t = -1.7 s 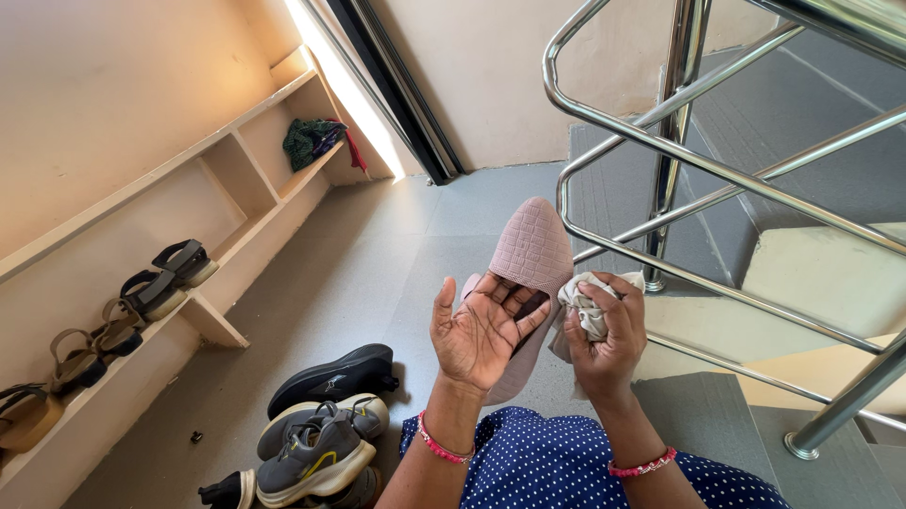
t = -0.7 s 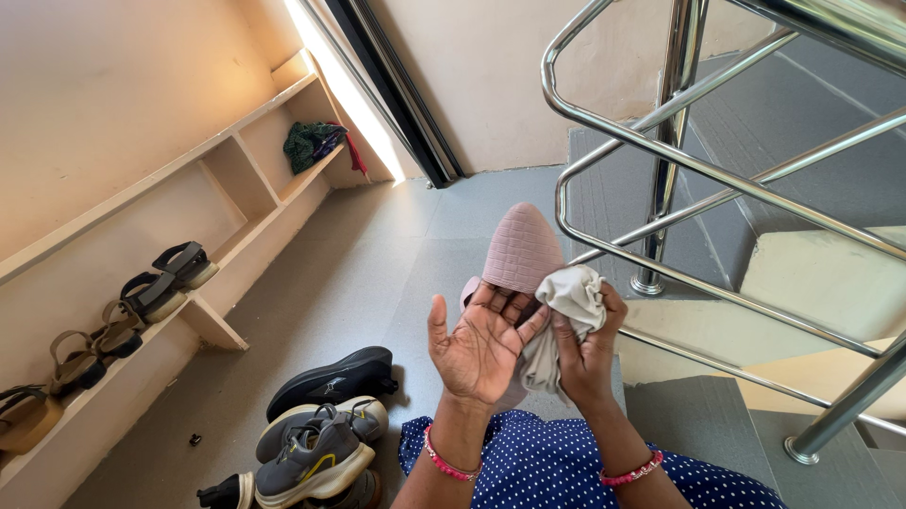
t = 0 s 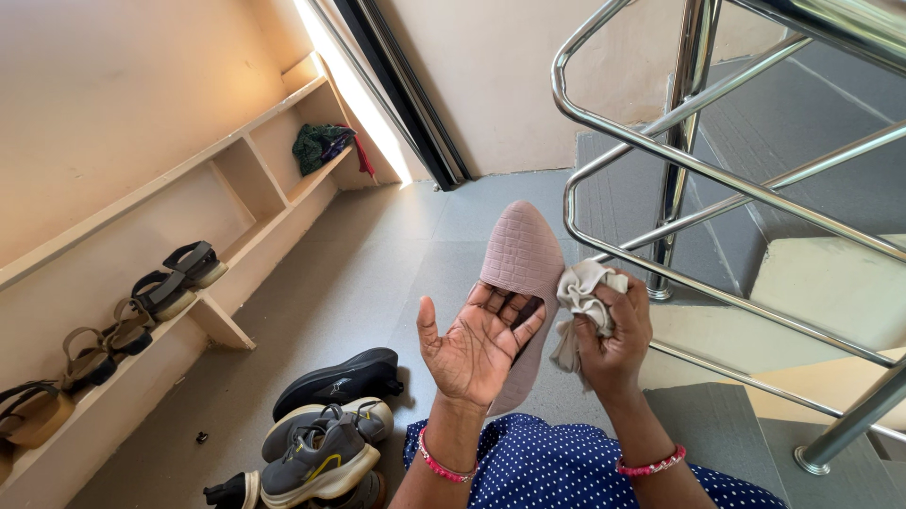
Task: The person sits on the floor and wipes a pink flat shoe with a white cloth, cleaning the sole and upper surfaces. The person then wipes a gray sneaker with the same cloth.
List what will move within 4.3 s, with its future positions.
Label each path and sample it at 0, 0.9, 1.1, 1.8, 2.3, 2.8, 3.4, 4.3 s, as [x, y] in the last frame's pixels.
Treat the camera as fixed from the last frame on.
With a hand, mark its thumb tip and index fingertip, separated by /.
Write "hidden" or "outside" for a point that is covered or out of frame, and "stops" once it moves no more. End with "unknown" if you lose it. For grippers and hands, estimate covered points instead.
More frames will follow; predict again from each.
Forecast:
left hand: [421, 300]/[505, 266] [403, 288]/[504, 248] [419, 295]/[515, 251] [424, 301]/[520, 260] [421, 304]/[515, 259] [416, 305]/[509, 262] [404, 306]/[503, 269] [388, 310]/[485, 271]
right hand: [576, 308]/[590, 286] [556, 304]/[572, 276] [573, 297]/[596, 275] [566, 296]/[594, 275] [565, 296]/[591, 274] [563, 299]/[587, 279] [578, 292]/[593, 265] [566, 323]/[560, 287]

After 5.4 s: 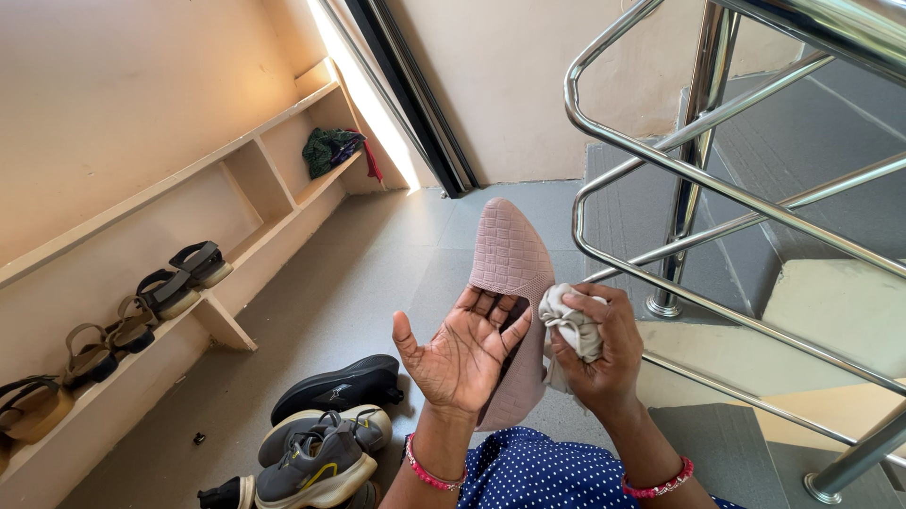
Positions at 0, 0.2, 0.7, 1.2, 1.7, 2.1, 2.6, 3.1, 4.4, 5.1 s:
pink flat shoe: [512, 300] [504, 294] [504, 296] [510, 297] [529, 298] [536, 296] [536, 291] [534, 294] [459, 287] [475, 295]
white cloth: [572, 322] [553, 331] [558, 330] [573, 318] [594, 315] [593, 308] [590, 308] [599, 307] [528, 276] [542, 263]
left hand: [394, 314]/[493, 269] [380, 311]/[482, 261] [380, 313]/[481, 263] [390, 311]/[491, 266] [413, 307]/[516, 266] [430, 305]/[528, 265] [434, 299]/[531, 260] [433, 296]/[530, 265] [362, 301]/[451, 267] [388, 307]/[468, 275]
right hand: [554, 325]/[571, 296] [537, 346]/[547, 310] [541, 341]/[551, 304] [559, 322]/[573, 292] [580, 312]/[598, 285] [577, 310]/[593, 282] [576, 311]/[590, 283] [591, 309]/[606, 278] [517, 279]/[519, 250] [534, 269]/[538, 237]

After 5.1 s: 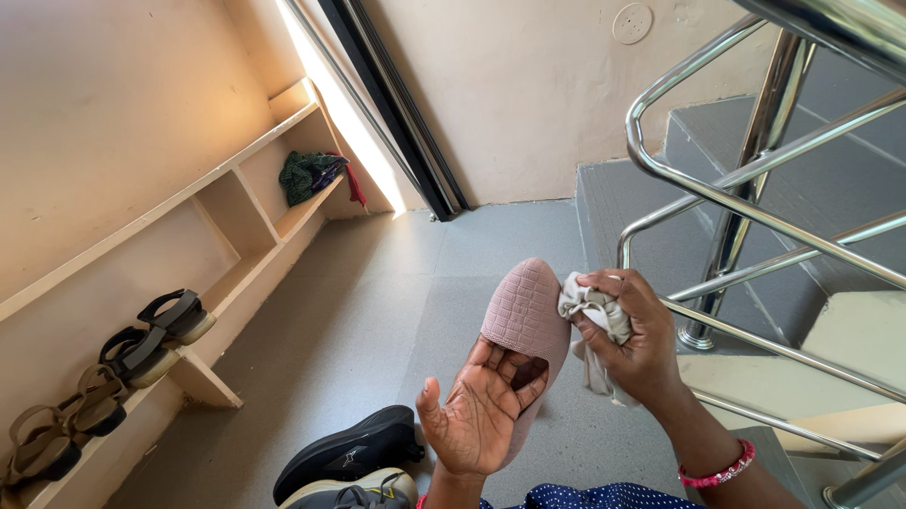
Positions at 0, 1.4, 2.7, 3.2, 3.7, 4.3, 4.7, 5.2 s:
white cloth: [593, 314] [604, 295] [576, 324] [593, 323] [590, 336] [581, 353] [576, 356] [565, 364]
left hand: [429, 379]/[503, 326] [506, 424]/[522, 342] [470, 408]/[514, 336] [451, 399]/[516, 336] [433, 393]/[510, 333] [430, 390]/[503, 325] [445, 396]/[516, 331] [458, 403]/[525, 330]
right hand: [582, 319]/[587, 285] [591, 295]/[589, 265] [563, 344]/[562, 307] [581, 331]/[582, 298] [575, 342]/[580, 309] [567, 369]/[573, 332] [563, 374]/[569, 334] [551, 385]/[552, 346]

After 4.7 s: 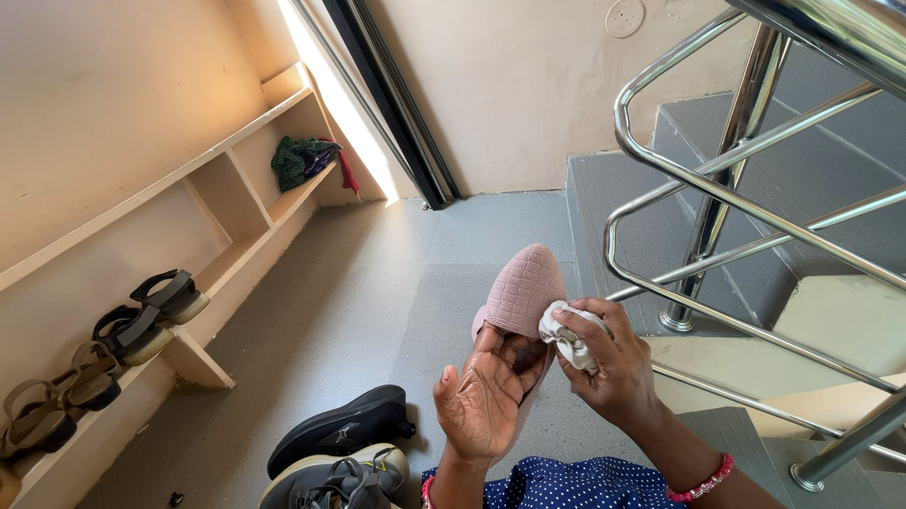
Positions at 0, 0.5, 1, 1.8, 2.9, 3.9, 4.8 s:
pink flat shoe: [518, 336] [522, 338] [521, 344] [497, 374] [502, 390] [504, 391] [529, 389]
white cloth: [569, 334] [558, 342] [559, 341] [572, 336] [570, 334] [589, 329] [594, 325]
left hand: [446, 367]/[513, 309] [459, 373]/[521, 308] [477, 379]/[525, 317] [575, 441]/[549, 330] [619, 461]/[576, 351] [618, 464]/[572, 350] [547, 404]/[566, 351]
right hand: [557, 352]/[563, 313] [544, 362]/[547, 324] [543, 358]/[547, 319] [563, 358]/[556, 315] [564, 356]/[555, 320] [577, 348]/[571, 314] [589, 347]/[590, 309]

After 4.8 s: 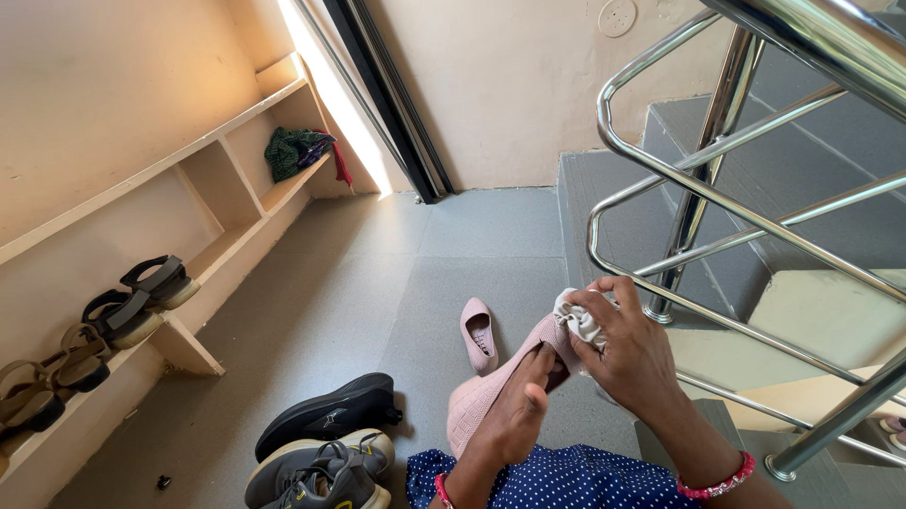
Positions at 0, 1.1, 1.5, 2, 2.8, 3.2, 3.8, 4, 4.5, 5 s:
pink flat shoe: [515, 376] [550, 354] [549, 352] [551, 349] [542, 341] [543, 341] [546, 342] [543, 342] [549, 347] [549, 347]
white cloth: [580, 317] [580, 325] [579, 334] [596, 327] [597, 323] [606, 316] [624, 338] [619, 344] [623, 336] [614, 315]
left hand: [531, 388]/[552, 342] [462, 360]/[567, 337] [457, 357]/[563, 334] [450, 355]/[558, 331] [430, 355]/[542, 320] [422, 359]/[538, 323] [421, 362]/[537, 321] [423, 362]/[535, 322] [436, 364]/[543, 327] [442, 367]/[543, 330]
right hand: [574, 338]/[576, 301] [568, 343]/[566, 311] [569, 356]/[564, 320] [585, 348]/[583, 311] [586, 343]/[584, 307] [594, 327]/[596, 295] [611, 315]/[609, 291] [606, 322]/[607, 295] [607, 315]/[612, 286] [599, 318]/[610, 285]

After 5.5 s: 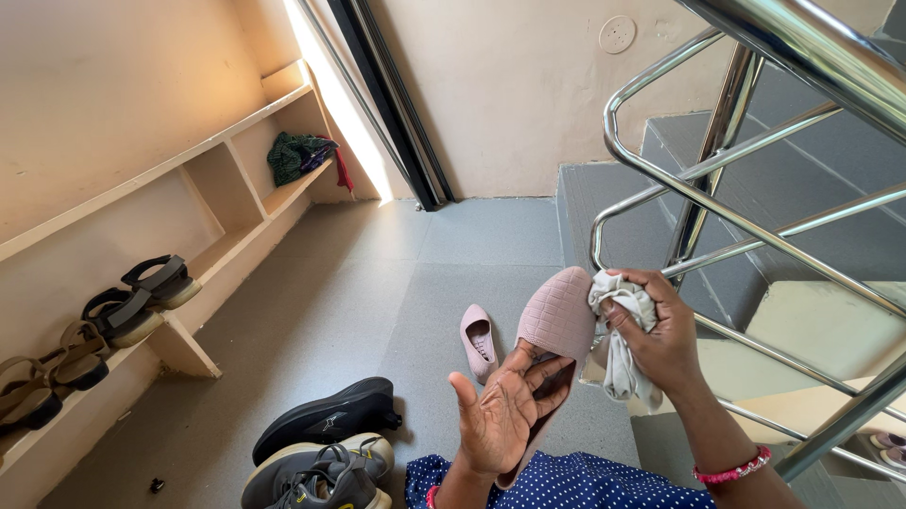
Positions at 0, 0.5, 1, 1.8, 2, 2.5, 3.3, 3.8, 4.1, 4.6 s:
pink flat shoe: [549, 356] [554, 359] [552, 362] [548, 357] [547, 358] [542, 354] [533, 355] [517, 360] [510, 366] [501, 373]
white cloth: [621, 322] [619, 307] [621, 298] [594, 302] [602, 301] [595, 320] [590, 311] [596, 308] [607, 297] [592, 304]
left hand: [452, 375]/[543, 339] [464, 383]/[550, 344] [483, 388]/[550, 344] [460, 382]/[548, 340] [454, 380]/[544, 340] [448, 378]/[538, 336] [484, 389]/[538, 341] [547, 415]/[537, 353] [568, 429]/[541, 354] [582, 439]/[544, 360]
right hand: [605, 307]/[608, 280] [602, 299]/[607, 269] [601, 295]/[601, 264] [579, 321]/[573, 286] [591, 319]/[587, 280] [584, 341]/[578, 304] [579, 332]/[575, 288] [583, 323]/[582, 285] [595, 303]/[598, 269] [581, 317]/[580, 286]

